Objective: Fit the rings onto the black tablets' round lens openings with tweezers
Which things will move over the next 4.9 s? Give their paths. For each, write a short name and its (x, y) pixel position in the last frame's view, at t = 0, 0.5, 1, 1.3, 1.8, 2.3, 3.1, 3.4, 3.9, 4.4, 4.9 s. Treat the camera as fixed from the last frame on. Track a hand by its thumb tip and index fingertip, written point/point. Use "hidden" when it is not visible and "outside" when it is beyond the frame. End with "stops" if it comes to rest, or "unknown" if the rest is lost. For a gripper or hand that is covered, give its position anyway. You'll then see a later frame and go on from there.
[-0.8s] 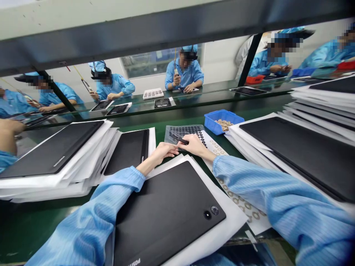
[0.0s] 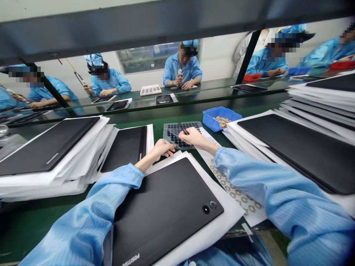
black tweezers: (184, 130) (216, 183) (222, 190) (222, 190) (259, 186) (259, 208) (259, 206) (258, 205) (256, 203) (256, 202) (254, 200)
left hand: (177, 143)/(176, 146) (192, 183)/(189, 185) (197, 189)/(194, 194) (197, 190)/(194, 195) (199, 208)/(215, 207) (200, 207)/(215, 208) stops
right hand: (181, 137)/(184, 140) (216, 199)/(214, 201) (219, 206)/(221, 209) (218, 205)/(219, 208) (239, 179)/(226, 196) (223, 199)/(228, 204) (223, 199)/(229, 205) (223, 199)/(229, 205) stops

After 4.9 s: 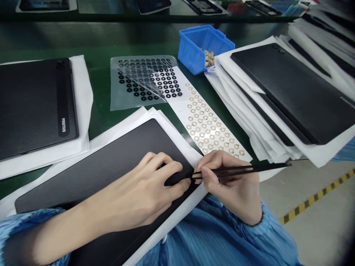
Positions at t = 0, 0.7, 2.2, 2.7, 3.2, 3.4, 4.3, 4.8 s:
black tweezers: (242, 170) (241, 166) (175, 119) (183, 99) (225, 103) (251, 108) (217, 99) (221, 153)
black tablet with white liner: (111, 192) (111, 192) (126, 197) (111, 196) (20, 111) (24, 112) (22, 110) (22, 110)
left hand: (172, 187)/(189, 182) (172, 188)/(189, 184) (139, 134)/(134, 119) (90, 90)/(83, 123) (2, 71)/outside (6, 70)/outside (181, 131)/(183, 124) (166, 172)/(183, 165)
right hand: (198, 169)/(206, 178) (198, 173)/(202, 172) (166, 128)/(177, 132) (155, 121)/(173, 115) (200, 112)/(206, 130) (233, 94)/(214, 127) (200, 96)/(203, 105) (208, 152)/(206, 158)

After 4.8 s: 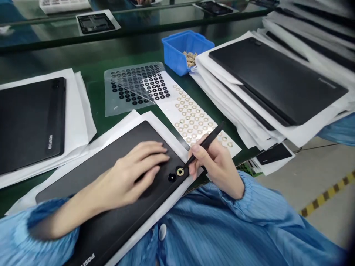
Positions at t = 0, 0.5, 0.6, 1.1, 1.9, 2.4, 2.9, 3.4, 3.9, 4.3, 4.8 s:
black tweezers: (205, 144) (206, 144) (207, 144) (221, 155) (223, 160) (216, 21) (212, 17) (215, 157) (214, 156) (208, 151) (205, 149)
left hand: (157, 166)/(172, 159) (159, 187)/(178, 180) (160, 187)/(178, 180) (163, 185)/(178, 172) (163, 177)/(174, 165) (167, 179)/(176, 169) (165, 176)/(176, 171) stops
right hand: (192, 144)/(194, 151) (190, 144)/(195, 152) (190, 145)/(195, 152) (191, 159)/(194, 159) (194, 167)/(198, 166) (183, 33)/(185, 42) (191, 35)/(198, 29) (195, 158)/(197, 160) (192, 158)/(194, 163) (186, 153)/(192, 159) (182, 153)/(189, 160)

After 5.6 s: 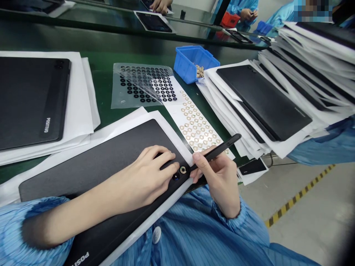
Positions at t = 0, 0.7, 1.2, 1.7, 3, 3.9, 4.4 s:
black tweezers: (215, 152) (217, 154) (255, 111) (219, 20) (144, 88) (146, 77) (143, 85)
gold adhesive ring backing: (183, 170) (183, 170) (202, 136) hidden hidden hidden hidden
left hand: (169, 174)/(177, 169) (168, 174)/(177, 169) (168, 174)/(178, 169) (169, 175)/(178, 170) (143, 128)/(146, 132) (139, 89)/(141, 93) (140, 89)/(142, 94)
right hand: (192, 153)/(197, 159) (189, 154)/(197, 162) (211, 118)/(219, 124) (208, 28)/(205, 35) (147, 106)/(148, 103) (145, 88)/(145, 95) (145, 94)/(142, 99)

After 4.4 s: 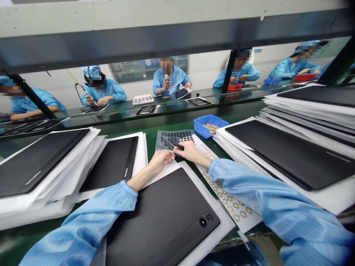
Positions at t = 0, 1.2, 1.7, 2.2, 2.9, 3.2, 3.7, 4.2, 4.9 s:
black tweezers: (175, 145) (217, 197) (215, 199) (248, 198) (248, 212) (249, 212) (248, 211) (247, 208) (246, 207)
left hand: (173, 148)/(174, 150) (191, 199)/(180, 207) (192, 200)/(180, 206) (198, 212)/(197, 214) (199, 222)/(210, 219) (199, 221)/(209, 220) stops
right hand: (176, 150)/(175, 153) (214, 216)/(216, 220) (215, 217)/(218, 220) (229, 192)/(220, 206) (219, 208)/(222, 212) (218, 209)/(223, 215) (218, 207)/(222, 213) (218, 206)/(222, 211) (217, 208)/(220, 214)

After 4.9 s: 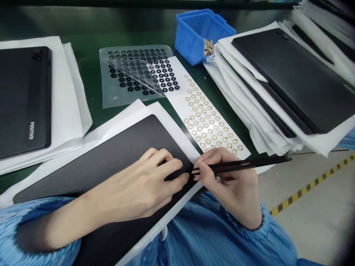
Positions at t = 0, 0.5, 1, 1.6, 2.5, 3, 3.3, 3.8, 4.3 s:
black tweezers: (242, 165) (242, 167) (251, 160) (113, 73) (168, 102) (191, 81) (217, 70) (227, 86) (219, 97)
black tablet with white liner: (110, 187) (110, 187) (110, 187) (110, 187) (138, 177) (2, 85) (4, 96) (7, 112) (7, 112)
black lens ring: (189, 174) (189, 174) (189, 174) (189, 174) (190, 172) outside hidden hidden hidden
left hand: (174, 183)/(186, 179) (174, 186)/(186, 179) (174, 177)/(177, 177) (175, 179)/(171, 180) (136, 126)/(128, 120) unknown
right hand: (199, 165)/(203, 173) (199, 170)/(203, 169) (213, 164)/(215, 168) (98, 91)/(108, 92) (157, 112)/(171, 120) (171, 66)/(176, 98) (193, 37)/(191, 93) (205, 89)/(209, 97) (200, 95)/(206, 103)

